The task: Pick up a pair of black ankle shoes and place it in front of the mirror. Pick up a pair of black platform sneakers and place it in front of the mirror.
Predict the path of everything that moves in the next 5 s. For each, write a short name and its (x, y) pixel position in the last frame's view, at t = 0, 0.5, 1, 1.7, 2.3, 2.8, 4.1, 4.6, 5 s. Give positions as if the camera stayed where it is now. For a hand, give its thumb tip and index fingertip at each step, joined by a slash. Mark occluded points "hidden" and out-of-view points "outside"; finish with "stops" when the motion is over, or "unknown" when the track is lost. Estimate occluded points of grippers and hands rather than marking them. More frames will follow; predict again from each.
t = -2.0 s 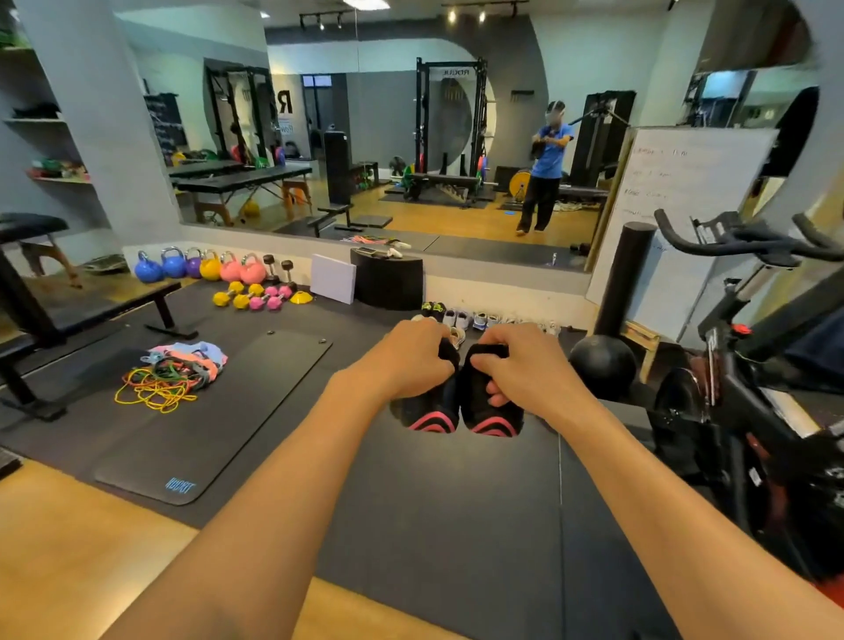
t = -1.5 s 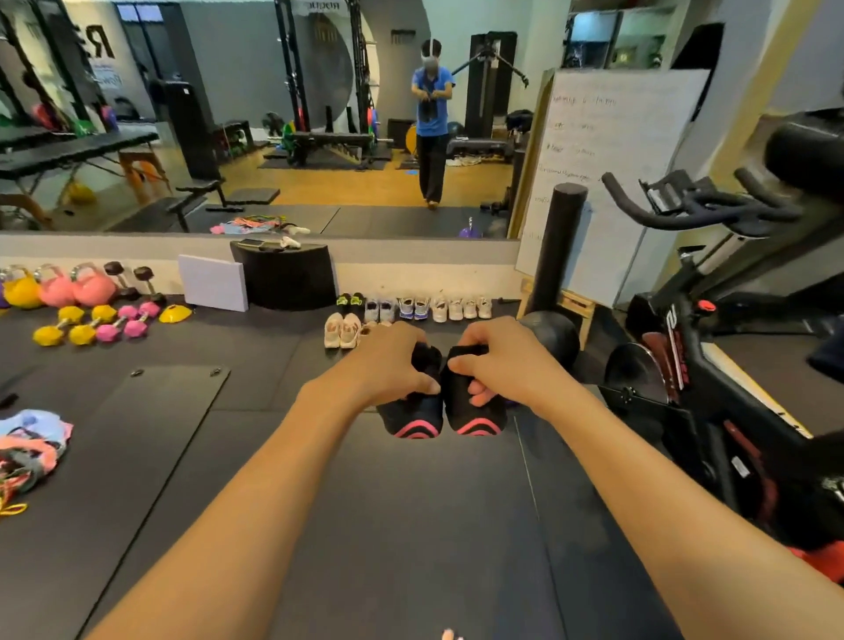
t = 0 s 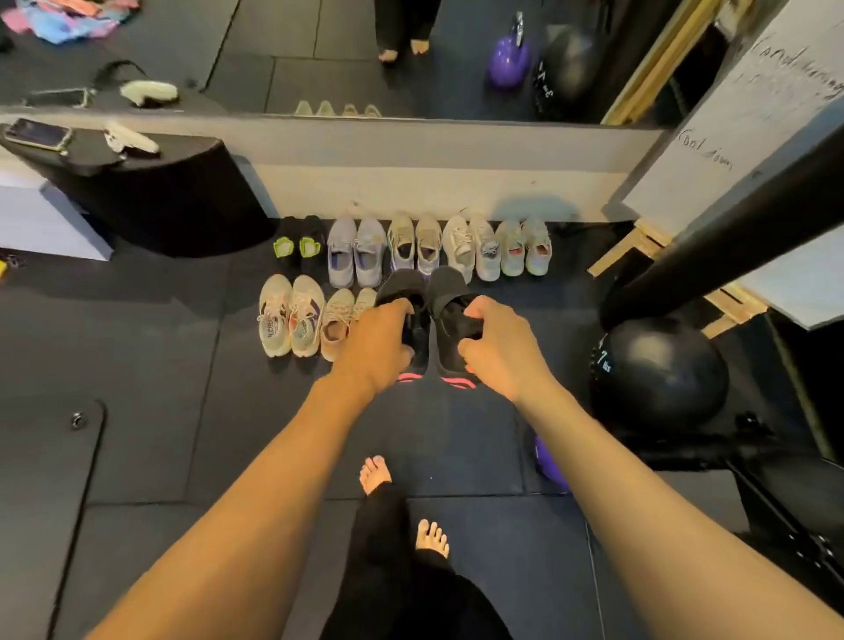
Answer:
black ankle shoe with pink heel stripes: (406, 323) (398, 305) (397, 312) (398, 315) (397, 316) (397, 316) hidden hidden hidden
black ankle shoe with pink heel stripes: (451, 323) (422, 302) (419, 308) (420, 314) (421, 312) (421, 312) hidden hidden hidden
left hand: (404, 346)/(408, 319) (400, 330)/(401, 318) (402, 340)/(402, 333) (404, 339)/(405, 329) (322, 175)/(329, 166) unknown
right hand: (465, 338)/(458, 318) (433, 316)/(429, 304) (415, 335)/(412, 331) (419, 338)/(417, 328) (348, 172)/(335, 167) unknown

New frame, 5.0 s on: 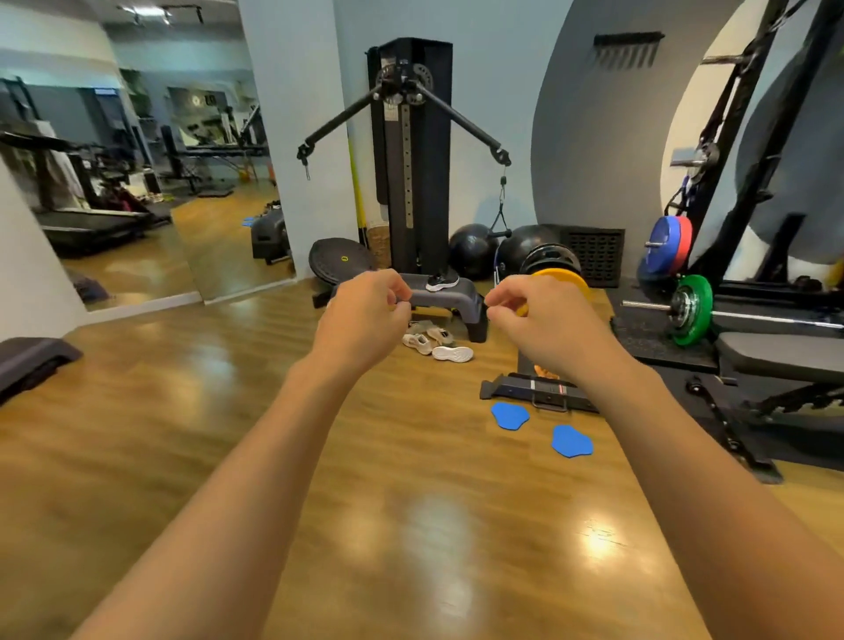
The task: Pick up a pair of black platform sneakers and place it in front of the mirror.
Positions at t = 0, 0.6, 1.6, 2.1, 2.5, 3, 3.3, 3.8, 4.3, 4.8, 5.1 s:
black platform sneaker with white sole: (452, 352) (452, 352) (452, 352) (452, 352) (452, 352) (454, 352) (453, 353) (447, 324) (429, 314) (425, 321) (424, 325)
left hand: (402, 295)/(409, 290) (373, 223)/(378, 222) (399, 212)/(402, 212) (405, 246)/(410, 246) (411, 299)/(415, 298) (428, 331)/(431, 330) (428, 330)/(431, 328) (436, 314)/(437, 318) (418, 315)/(417, 313) (415, 321)/(417, 318) (415, 324)/(417, 322)
right hand: (487, 300)/(477, 296) (423, 233)/(420, 233) (419, 217)/(418, 219) (418, 248)/(417, 249) (422, 302)/(420, 301) (440, 342)/(444, 352) (441, 343)/(445, 355) (434, 327)/(437, 328) (425, 313)/(428, 311) (426, 281)/(433, 277) (425, 291)/(426, 293)

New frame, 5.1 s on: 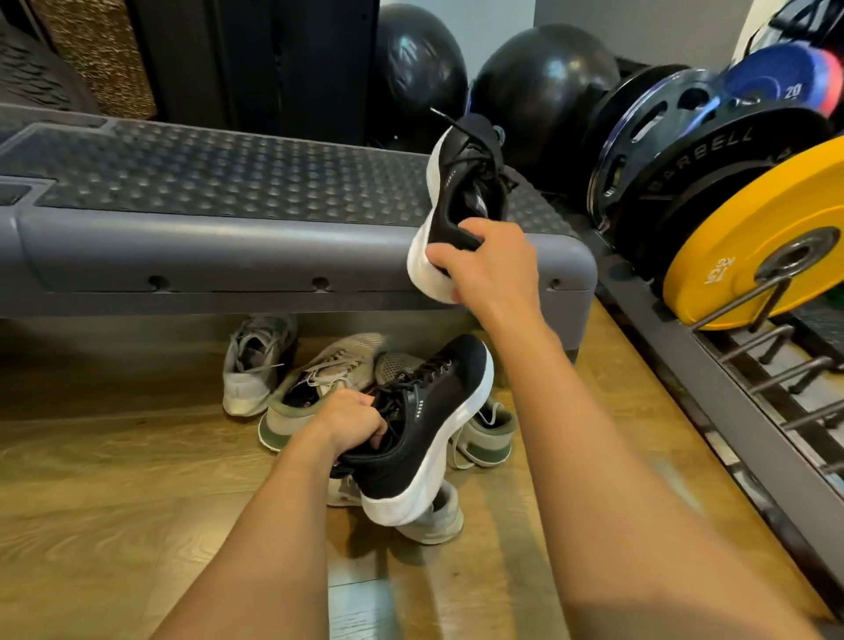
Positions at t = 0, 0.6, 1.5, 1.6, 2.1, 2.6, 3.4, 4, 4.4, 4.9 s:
black platform sneaker with white sole: (419, 429) (416, 422) (460, 397) (473, 405) hidden hidden hidden hidden hidden hidden
black platform sneaker with white sole: (464, 205) (522, 416) (521, 364) (531, 369) hidden hidden hidden hidden hidden hidden
left hand: (374, 442)/(385, 432) (376, 455)/(378, 442) (480, 404)/(462, 368) (502, 392)/(483, 355) unknown
right hand: (433, 252)/(461, 267) (530, 442)/(518, 447) (498, 393)/(517, 385) (516, 383)/(548, 374) unknown

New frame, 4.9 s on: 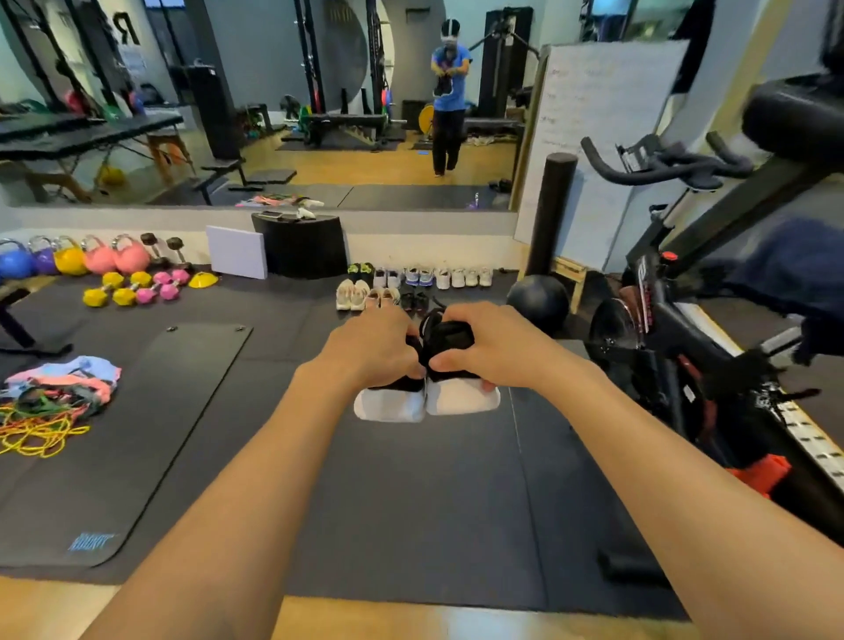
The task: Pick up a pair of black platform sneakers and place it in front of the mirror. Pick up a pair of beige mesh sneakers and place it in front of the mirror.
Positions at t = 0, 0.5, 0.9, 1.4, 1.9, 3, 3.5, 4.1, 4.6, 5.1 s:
black platform sneaker with white sole: (394, 385) (419, 222) (420, 196) (433, 207) (434, 252) (436, 271) (427, 189) hidden hidden hidden
black platform sneaker with white sole: (458, 367) (446, 217) (439, 193) (448, 207) (449, 254) (446, 269) (434, 187) hidden hidden hidden
left hand: (427, 363)/(416, 354) (432, 241)/(425, 229) (428, 211)/(423, 203) (438, 212)/(435, 212) (438, 254)/(435, 255) (440, 273)/(441, 274) (416, 161)/(415, 162) (347, 73)/(343, 72) (311, 62)/(303, 62) (376, 144)/(362, 145)
right hand: (432, 350)/(439, 333) (435, 233)/(440, 228) (433, 204)/(437, 202) (445, 210)/(447, 211) (448, 254)/(449, 255) (444, 272)/(443, 272) (423, 162)/(418, 158) (360, 75)/(351, 66) (320, 65)/(307, 58) (366, 153)/(350, 143)

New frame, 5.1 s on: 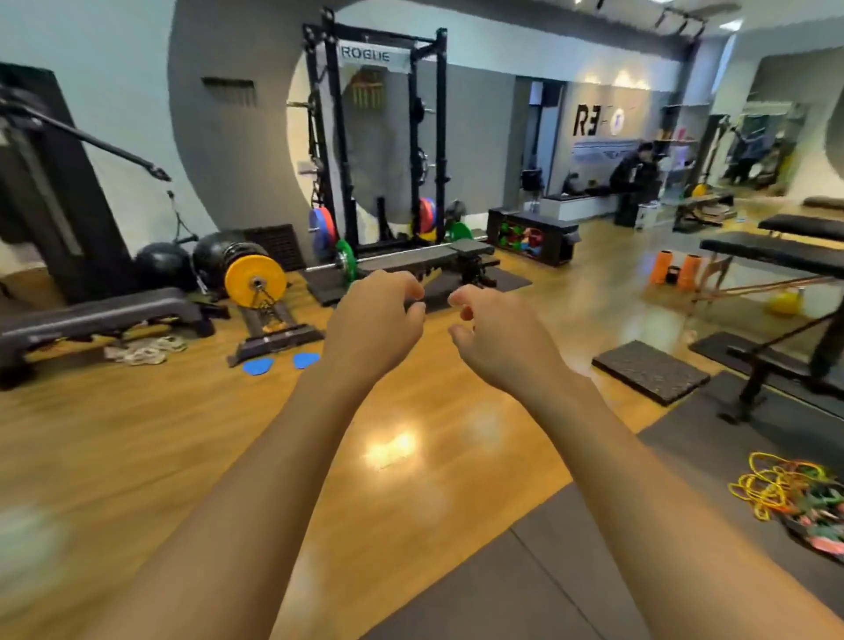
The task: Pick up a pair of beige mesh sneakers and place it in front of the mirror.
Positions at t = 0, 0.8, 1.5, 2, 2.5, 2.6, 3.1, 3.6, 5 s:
left hand: (420, 298)/(421, 287) (109, 258)/(109, 258) (76, 220)/(78, 220) (73, 213)/(74, 214) (66, 218)/(68, 219) (65, 222)/(67, 223) (78, 237)/(82, 238) (106, 294)/(109, 294) (120, 349)/(120, 351)
right hand: (449, 318)/(447, 290) (145, 259)/(140, 252) (99, 215)/(94, 209) (94, 210)/(92, 206) (89, 215)/(87, 214) (88, 219)/(86, 217) (96, 236)/(97, 236) (120, 291)/(120, 292) (153, 344)/(157, 344)

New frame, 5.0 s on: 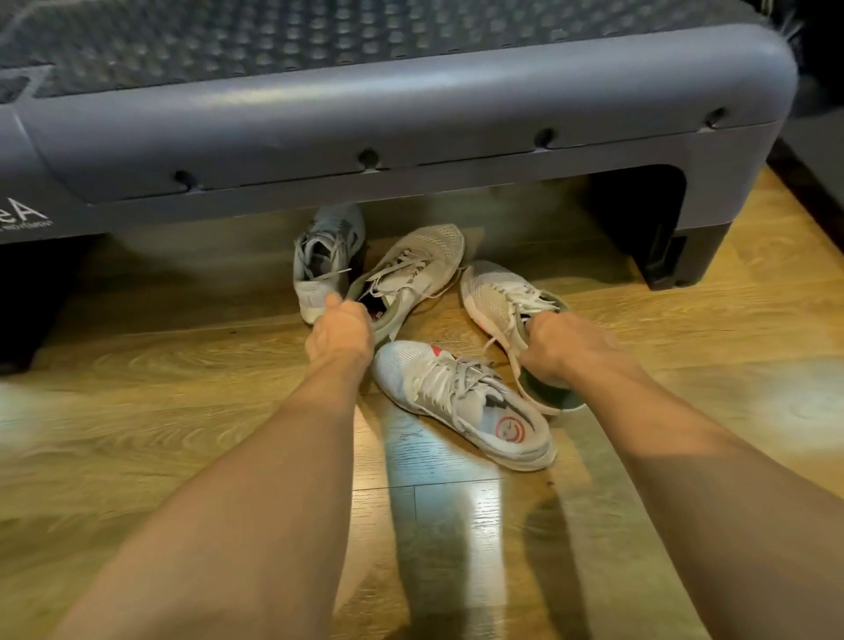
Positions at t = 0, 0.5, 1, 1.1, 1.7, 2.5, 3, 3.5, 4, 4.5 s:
beige mesh sneaker with green heel: (402, 280) (341, 361) (347, 347) (345, 348) (353, 479) outside outside outside outside outside
beige mesh sneaker with green heel: (517, 327) (530, 363) (546, 410) (555, 409) stops
light grey sneaker with red accents: (326, 259) (326, 259) (326, 259) (326, 259) (311, 264) (347, 403) (387, 545) (407, 623) outside outside
left hand: (364, 322)/(362, 320) (355, 334)/(352, 352) (331, 374)/(328, 287) (324, 372)/(320, 291) (306, 322)/(312, 311) (392, 480)/(379, 459) outside/(439, 631) outside outside outside

